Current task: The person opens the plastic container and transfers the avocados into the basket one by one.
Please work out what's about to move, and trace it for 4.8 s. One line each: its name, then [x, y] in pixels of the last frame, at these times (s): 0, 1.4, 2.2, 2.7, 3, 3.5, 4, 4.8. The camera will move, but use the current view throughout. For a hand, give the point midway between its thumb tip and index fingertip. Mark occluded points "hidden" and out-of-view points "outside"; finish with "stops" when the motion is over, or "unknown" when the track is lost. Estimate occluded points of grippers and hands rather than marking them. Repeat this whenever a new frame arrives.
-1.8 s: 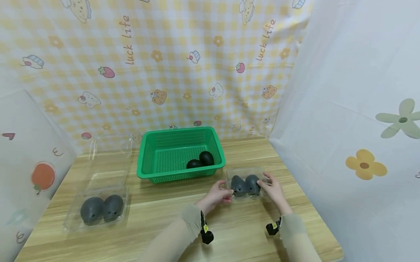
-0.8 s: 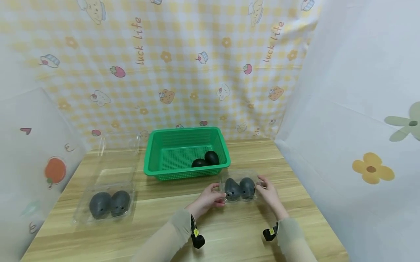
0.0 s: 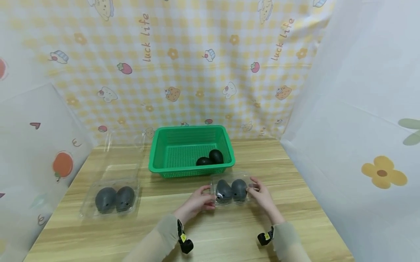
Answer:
clear plastic clamshell container: [231, 189] [204, 193] [194, 195] stops
dark avocado: [239, 190] [213, 194] [203, 196] stops
left hand: [211, 193] [181, 199] [169, 199] [168, 200] [168, 200] [168, 201] stops
right hand: [248, 184] [219, 188] [211, 191] [190, 198] [178, 205] [178, 206] [177, 204] [178, 202]

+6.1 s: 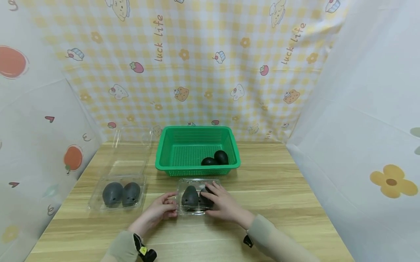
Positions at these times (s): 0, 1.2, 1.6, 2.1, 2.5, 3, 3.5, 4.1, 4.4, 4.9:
clear plastic clamshell container: [198, 196] [199, 200] [198, 201] [199, 203] [200, 203] [202, 201] [202, 201] [202, 202] [204, 202] [206, 201]
dark avocado: [207, 197] [207, 204] [207, 205] [207, 209] [206, 211] [204, 212] [198, 214] [188, 214] [187, 213] [187, 211]
left hand: [174, 200] [174, 201] [174, 201] [173, 199] [174, 196] [175, 193] [174, 191] [172, 186] [173, 185] [174, 183]
right hand: [201, 204] [206, 197] [205, 195] [205, 195] [207, 192] [210, 188] [215, 188] [227, 194] [232, 198] [236, 203]

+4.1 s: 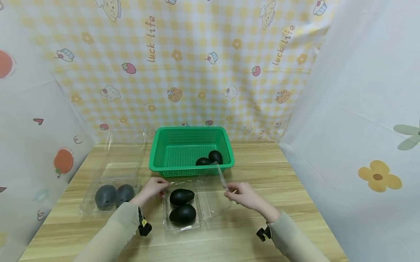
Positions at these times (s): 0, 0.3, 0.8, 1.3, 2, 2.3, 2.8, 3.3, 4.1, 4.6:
dark avocado: [183, 215] [182, 213] [182, 211] [182, 211] [182, 211] [181, 212] [182, 209] [181, 206] stops
left hand: [167, 187] [168, 186] [169, 183] [162, 184] [161, 199] [161, 200] [161, 199] [162, 195] stops
right hand: [221, 193] [227, 197] [231, 202] [231, 205] [230, 209] [230, 210] [229, 210] [229, 207] [230, 204] [220, 194]

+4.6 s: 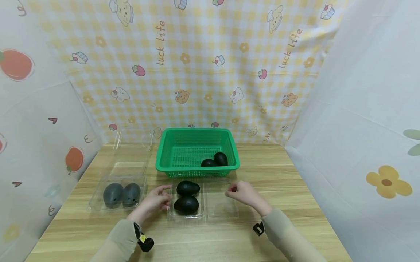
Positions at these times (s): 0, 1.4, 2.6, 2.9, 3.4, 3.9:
right hand: [225, 195] [187, 201] [180, 205] stops

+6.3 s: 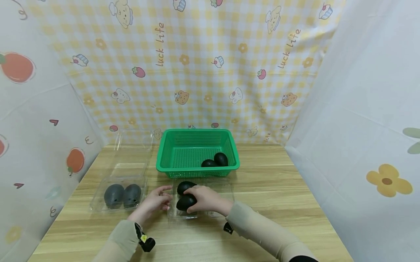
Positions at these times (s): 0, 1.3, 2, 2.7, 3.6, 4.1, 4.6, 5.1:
dark avocado: [188, 202] [192, 191] [196, 185] [198, 175] [198, 168] [196, 162] [194, 157] [193, 154]
right hand: [182, 204] [188, 192] [191, 185] [193, 177] [193, 168] [191, 163] [189, 158] [188, 154]

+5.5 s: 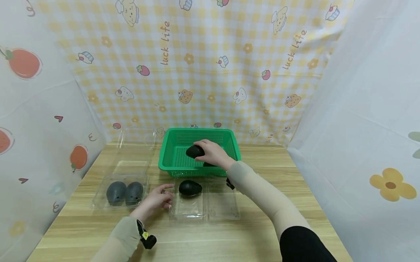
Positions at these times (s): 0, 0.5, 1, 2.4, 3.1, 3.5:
dark avocado: [196, 151] [197, 151] [196, 154] [195, 159] stops
right hand: [191, 152] [192, 152] [191, 154] [189, 159] stops

